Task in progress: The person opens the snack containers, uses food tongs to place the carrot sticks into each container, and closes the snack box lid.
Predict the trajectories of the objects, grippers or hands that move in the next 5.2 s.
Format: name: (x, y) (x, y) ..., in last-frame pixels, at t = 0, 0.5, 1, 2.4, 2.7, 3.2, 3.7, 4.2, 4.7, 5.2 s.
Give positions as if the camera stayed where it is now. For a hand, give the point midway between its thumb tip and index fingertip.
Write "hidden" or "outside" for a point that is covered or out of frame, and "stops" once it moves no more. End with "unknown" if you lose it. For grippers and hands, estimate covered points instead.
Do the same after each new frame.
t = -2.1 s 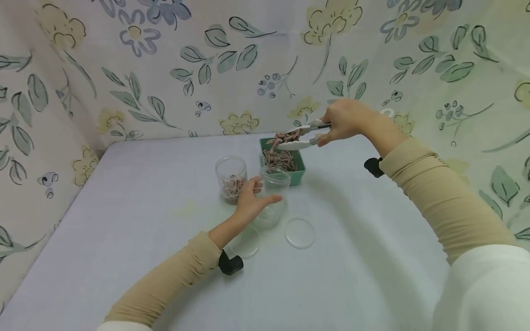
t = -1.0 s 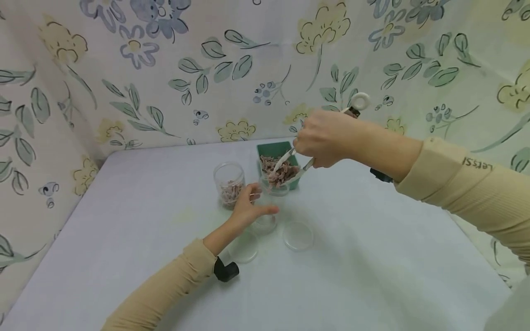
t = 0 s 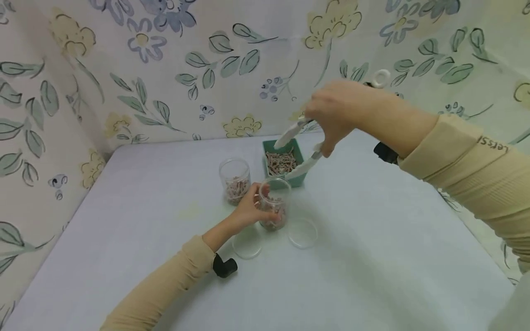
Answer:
white-tipped food tongs: (315, 138) (308, 140) (292, 145) (305, 147) (313, 147) (317, 174) (318, 168) (309, 135) (305, 146) (301, 149)
bunch of brownish snack sticks: hidden hidden hidden (276, 152) (276, 150) (276, 179) (278, 197) hidden hidden hidden
right hand: (322, 141) (311, 144) (294, 152) (314, 150) (326, 156) (330, 183) (329, 172) (314, 140) (307, 143) (304, 148)

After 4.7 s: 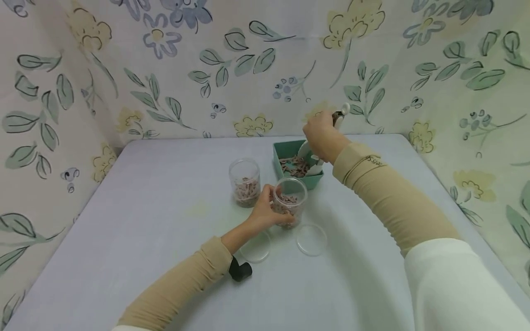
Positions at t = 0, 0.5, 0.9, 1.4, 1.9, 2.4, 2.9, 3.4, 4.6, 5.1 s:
white-tipped food tongs: (319, 150) (315, 152) (321, 160) (334, 154) (333, 182) (334, 180) (356, 160) (345, 178) (342, 189) (341, 188)
bunch of brownish snack sticks: hidden (296, 172) (297, 169) (297, 153) (293, 184) (289, 200) hidden hidden hidden hidden
left hand: (286, 206) (286, 206) (286, 206) (287, 206) (285, 207) (286, 206) (286, 205) (286, 206) (285, 200) (251, 214)
right hand: (321, 146) (318, 152) (326, 164) (347, 164) (346, 192) (345, 182) (355, 168) (350, 181) (350, 168) (326, 173)

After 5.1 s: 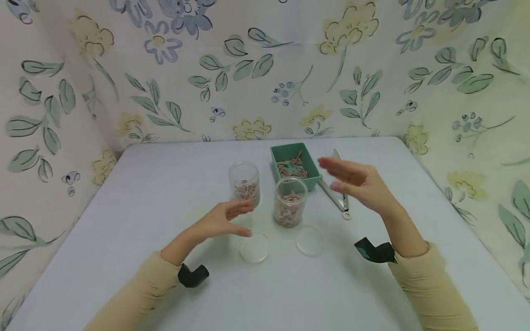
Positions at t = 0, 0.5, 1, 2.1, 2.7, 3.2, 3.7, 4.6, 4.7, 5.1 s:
clear plastic jar: (244, 186) (245, 186) (245, 185) (257, 225) (263, 235) (259, 219) (268, 234) (265, 232) (263, 222) (258, 215)
round clear lid: (254, 248) (254, 248) (255, 248) (276, 219) (282, 230) (278, 214) (283, 223) (281, 221) (278, 213) (273, 205)
left hand: (251, 215) (237, 188) (244, 189) (252, 231) (260, 242) (257, 226) (266, 238) (264, 235) (262, 228) (257, 220)
right hand: (323, 173) (253, 242) (249, 250) (279, 216) (280, 231) (278, 213) (283, 219) (278, 219) (275, 212) (271, 201)

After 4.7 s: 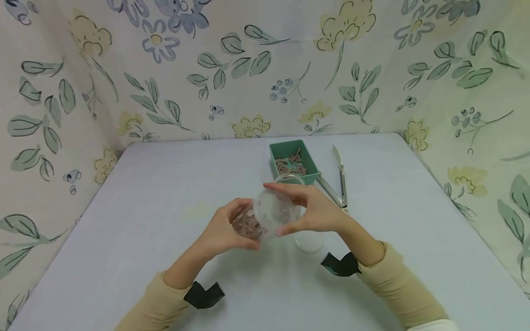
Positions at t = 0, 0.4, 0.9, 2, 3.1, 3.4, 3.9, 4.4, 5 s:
clear plastic jar: (288, 186) (288, 186) (288, 186) (288, 186) (288, 186) (288, 186) (294, 209) (303, 217) (306, 224)
clear plastic jar: (260, 219) (255, 211) (257, 207) (246, 199) stops
round clear lid: (274, 210) (270, 201) (261, 195) (245, 188) stops
round clear lid: (309, 238) (309, 238) (309, 238) hidden (308, 235) (310, 235) (333, 201) (316, 207) (317, 212)
left hand: (259, 224) (255, 217) (259, 213) (248, 202) (276, 211) (279, 211) (290, 209) (296, 218) (299, 223)
right hand: (271, 208) (268, 198) (257, 192) (235, 182) (304, 233) (307, 235) (327, 203) (320, 204) (316, 211)

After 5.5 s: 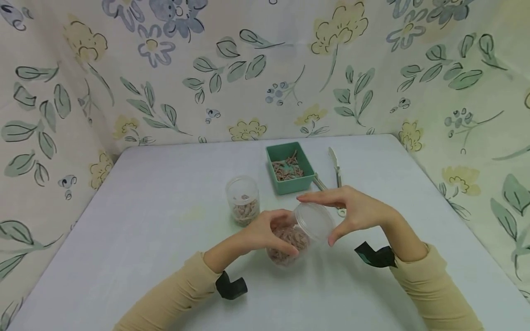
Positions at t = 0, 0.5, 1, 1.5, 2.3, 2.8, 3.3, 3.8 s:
clear plastic jar: (297, 236) (291, 216) (292, 227) (293, 227) (293, 229) (288, 212) (291, 217) (290, 207)
round clear lid: (315, 222) (307, 207) (309, 211) (309, 210) (309, 215) (304, 203) (304, 200) (296, 195)
left hand: (298, 232) (291, 219) (294, 224) (293, 224) (292, 224) (289, 214) (293, 215) (293, 207)
right hand: (313, 222) (304, 204) (306, 207) (307, 206) (306, 211) (301, 195) (298, 200) (291, 196)

